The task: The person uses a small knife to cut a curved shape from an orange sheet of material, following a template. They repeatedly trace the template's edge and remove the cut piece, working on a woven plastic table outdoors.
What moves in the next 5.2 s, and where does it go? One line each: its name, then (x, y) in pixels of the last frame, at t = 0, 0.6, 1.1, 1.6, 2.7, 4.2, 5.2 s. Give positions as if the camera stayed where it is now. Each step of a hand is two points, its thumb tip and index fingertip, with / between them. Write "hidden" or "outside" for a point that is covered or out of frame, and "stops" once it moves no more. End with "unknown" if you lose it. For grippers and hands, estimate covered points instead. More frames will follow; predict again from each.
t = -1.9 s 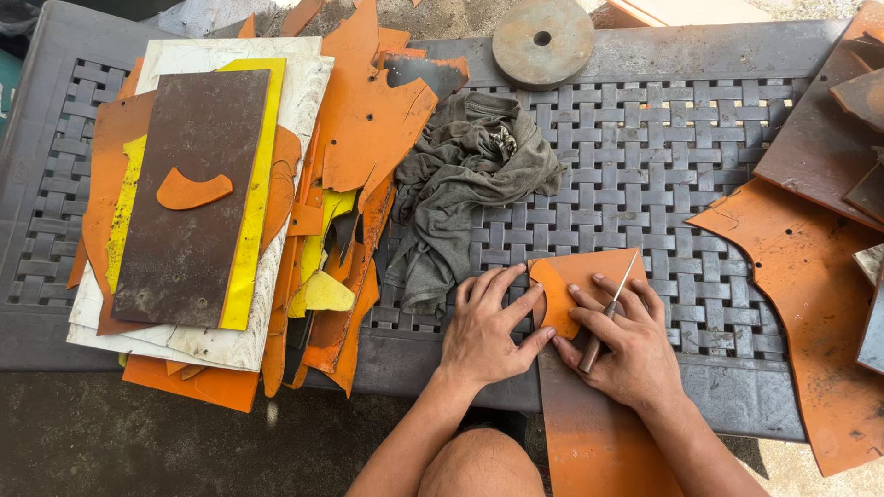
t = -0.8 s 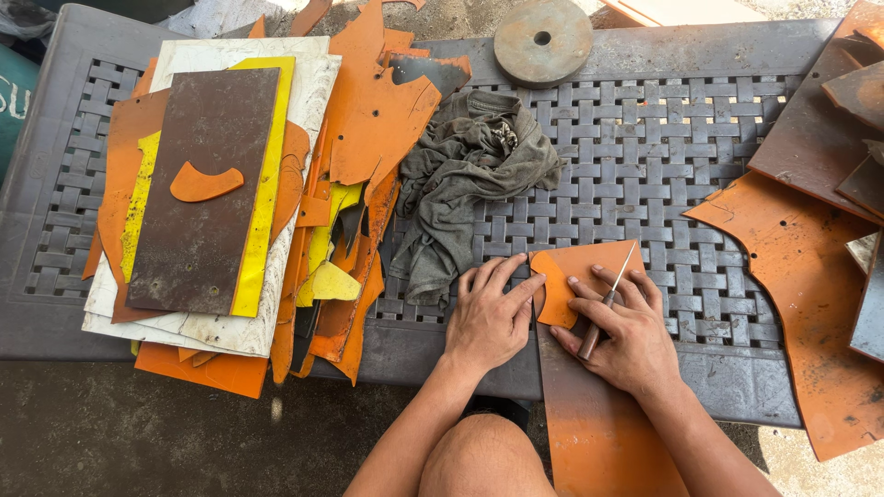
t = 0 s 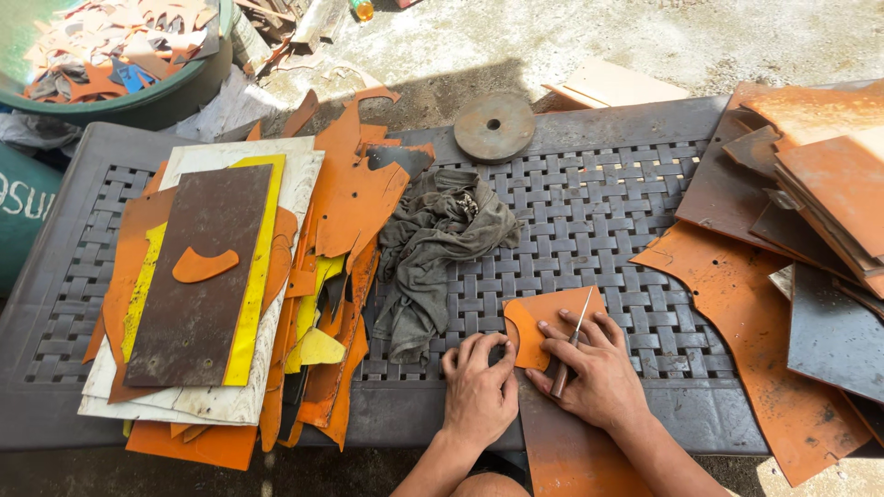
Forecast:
small curved orange template: (528, 335) (569, 292) (567, 292) (569, 292) (568, 293) (577, 291) (575, 288)
pointed knife tool with dark handle: (570, 349) (610, 309) (606, 308) (608, 308) (607, 309) (634, 252) (619, 366)
left hand: (511, 372)/(513, 349) (557, 321)/(550, 287) (558, 317)/(555, 283) (558, 319)/(555, 283) (543, 308)/(555, 278) (554, 311)/(553, 296) (556, 307)/(552, 306)
right hand: (531, 375)/(548, 347) (567, 332)/(585, 304) (566, 329)/(581, 304) (569, 330)/(582, 303) (568, 333)/(581, 304) (607, 234)/(595, 256) (599, 337)/(587, 353)

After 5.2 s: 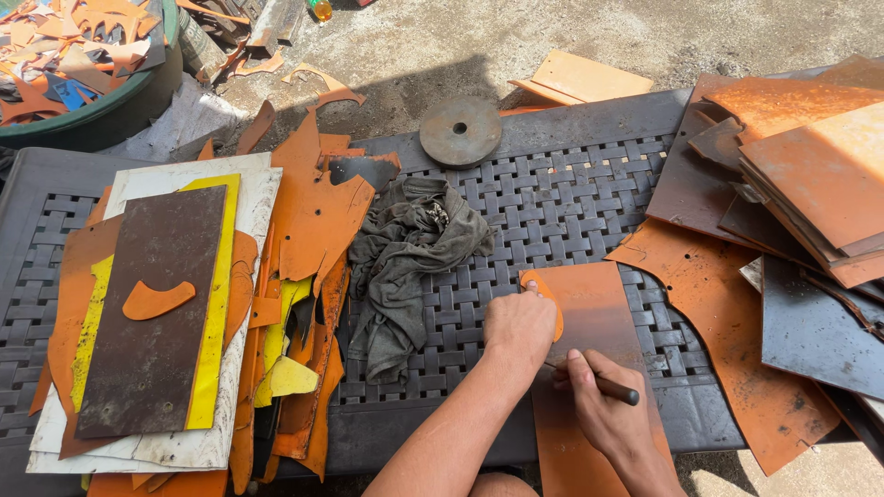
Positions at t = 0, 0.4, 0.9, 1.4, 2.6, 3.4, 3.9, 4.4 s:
small curved orange template: (550, 301) (555, 327) (542, 316) (530, 306) (530, 320) (526, 312) (520, 310) (539, 346)
pointed knife tool with dark handle: (597, 382) (585, 396) (585, 387) (637, 275) (502, 266) (503, 232) (571, 232) (631, 334)
left hand: (532, 322)/(528, 320) (538, 315)/(538, 315) (540, 320)/(540, 318) (567, 334)/(561, 321) (564, 348)/(558, 344) (555, 352)/(538, 327) (544, 356)/(542, 347) (531, 385)/(508, 353)
right hand: (576, 354)/(565, 369) (559, 366)/(553, 368) (557, 357)/(554, 365) (605, 251)/(606, 269) (485, 281)/(512, 287) (483, 233)/(505, 257) (549, 215)/(553, 243) (610, 321)/(611, 311)

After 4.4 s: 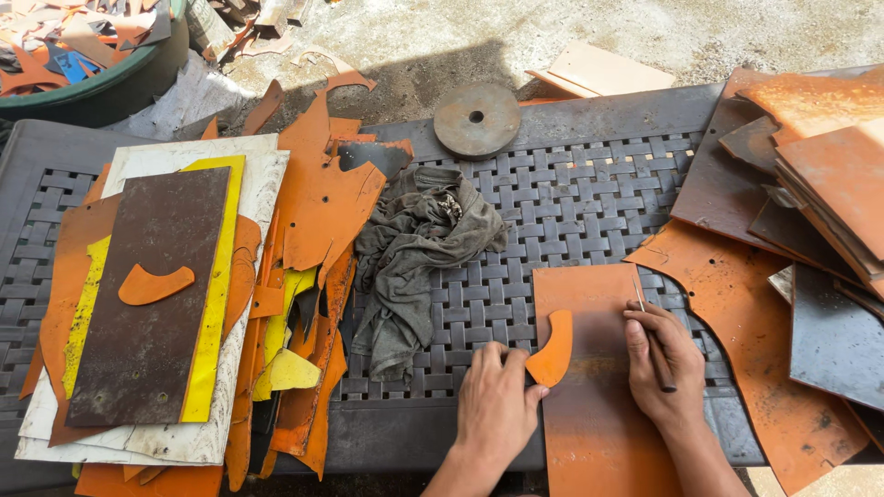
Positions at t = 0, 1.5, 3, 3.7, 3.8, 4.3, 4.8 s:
small curved orange template: (555, 349) (594, 302) stops
pointed knife tool with dark handle: (653, 341) (630, 344) stops
left hand: (545, 390)/(522, 354) (586, 326)/(579, 298) (581, 324)/(579, 297) (562, 318)/(576, 293) (562, 317)/(576, 292) (596, 332)/(577, 294) (596, 334)/(582, 302)
right hand: (632, 326)/(633, 316) (594, 349)/(604, 318) (591, 349)/(604, 321) (596, 353)/(605, 324) stops

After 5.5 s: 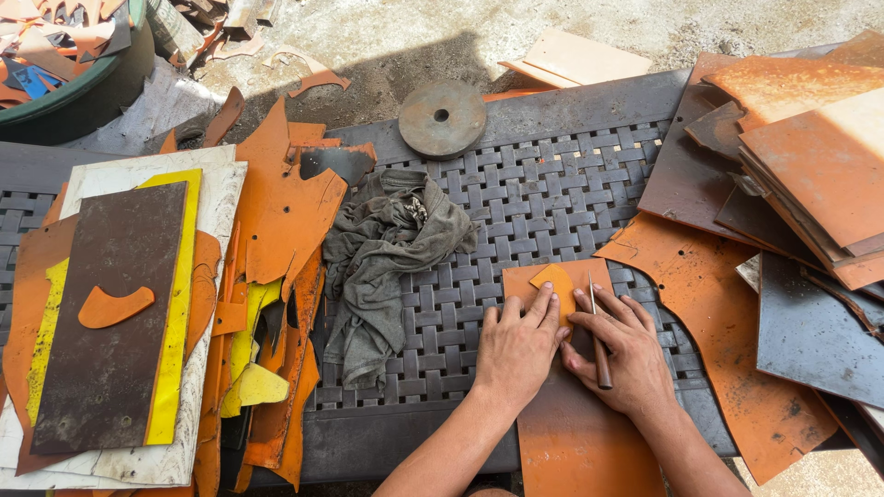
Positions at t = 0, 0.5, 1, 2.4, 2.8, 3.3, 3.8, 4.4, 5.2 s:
small curved orange template: (562, 293) (563, 292) (564, 297) (568, 290) (564, 290) (563, 301) (557, 293) (549, 284) (562, 315)
pointed knife tool with dark handle: (598, 338) (598, 338) (598, 337) (611, 232) (631, 310) (611, 407) (577, 401) (720, 344) (552, 262)
left hand: (566, 332)/(555, 300) (566, 330)/(555, 298) (545, 314)/(553, 298) (544, 325)/(547, 292) (547, 322)/(544, 310) (548, 308)/(550, 308) (569, 310)/(569, 309) (567, 324)/(577, 316) (583, 336)/(580, 338)
right hand: (561, 353)/(573, 317) (562, 353)/(573, 317) (565, 350)/(575, 319) (589, 217)/(580, 247) (604, 281)/(594, 301) (586, 378)/(580, 365) (552, 380)/(561, 355) (677, 296)/(654, 291) (524, 277)/(553, 296)

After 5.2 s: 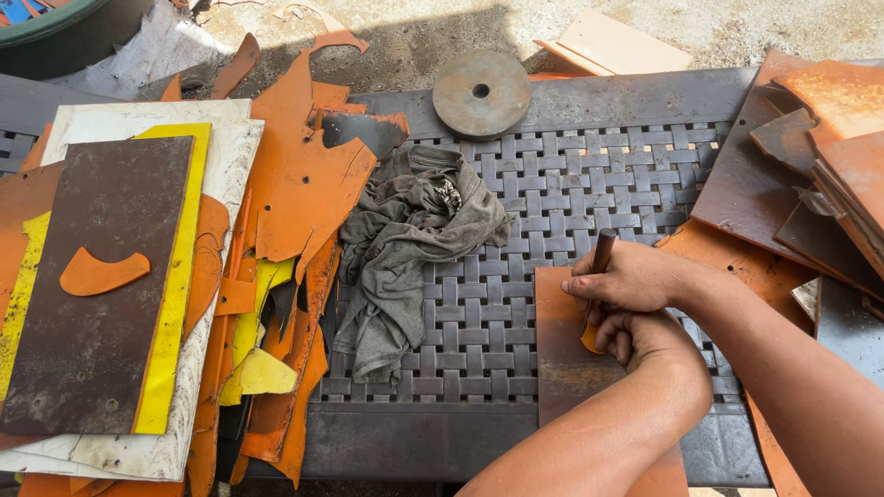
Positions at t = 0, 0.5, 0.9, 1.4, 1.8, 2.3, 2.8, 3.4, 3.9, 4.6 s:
small curved orange template: (593, 324) (590, 327) (591, 314) (588, 312) (589, 308) (538, 348) (542, 376) (602, 305) stops
pointed knife tool with dark handle: (598, 269) (553, 281) (597, 224) (593, 220) (649, 204) (654, 434) (672, 426) (646, 360) stops
rectangular orange-brown sheet: (602, 382) (602, 382) (602, 382) (602, 382) (602, 382) (585, 385) (582, 386) (591, 383) stops
left hand: (614, 350)/(610, 351) (632, 368)/(617, 359) (614, 356)/(595, 328) (621, 358)/(601, 337) (622, 353)/(603, 339) (543, 394)/(515, 348) (513, 362)/(528, 327) (602, 325)/(604, 293) (593, 334)/(581, 297) (588, 323)/(589, 296)
right hand: (564, 283)/(595, 306) (539, 292)/(569, 293) (564, 224)/(576, 250) (564, 222)/(577, 250) (625, 196)/(643, 223) (624, 426)/(642, 411) (646, 403)/(646, 381) (607, 357)/(617, 320) (601, 353)/(618, 323) (602, 352)/(615, 320)

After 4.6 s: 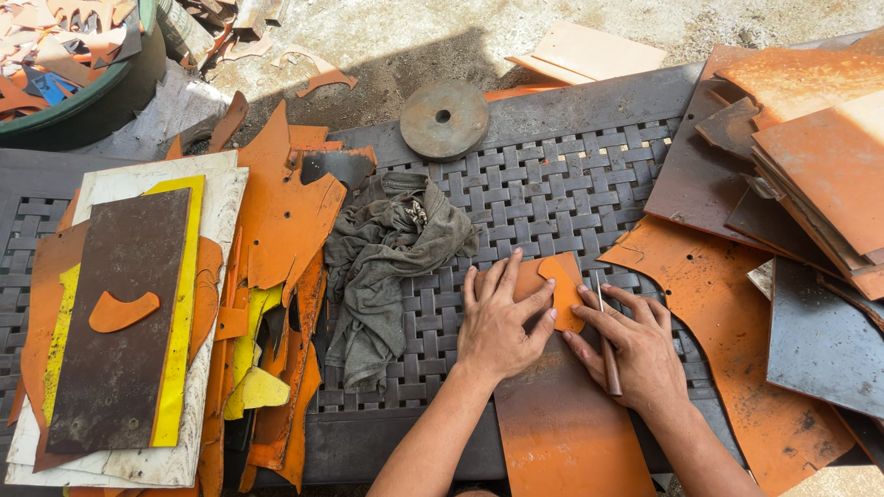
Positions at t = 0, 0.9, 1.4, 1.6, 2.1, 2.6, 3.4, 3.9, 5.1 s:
pointed knife tool with dark handle: (606, 341) (605, 340) (606, 338) (606, 339) (605, 338) (609, 333) (619, 243) (624, 336) (625, 369)
left hand: (551, 314)/(552, 290) (537, 309)/(551, 286) (530, 309)/(553, 286) (530, 310)/(553, 286) (537, 309)/(551, 286) (555, 316)/(563, 281) (551, 319)/(565, 284) (550, 318)/(562, 283) (572, 304)/(572, 303)
right hand: (566, 341)/(577, 309) (566, 339)/(577, 309) (567, 337)/(578, 310) (567, 337)/(578, 310) (566, 339)/(576, 310) (579, 338)/(583, 304) (588, 228)/(574, 249) (601, 309)/(606, 323) (593, 334)/(599, 352)

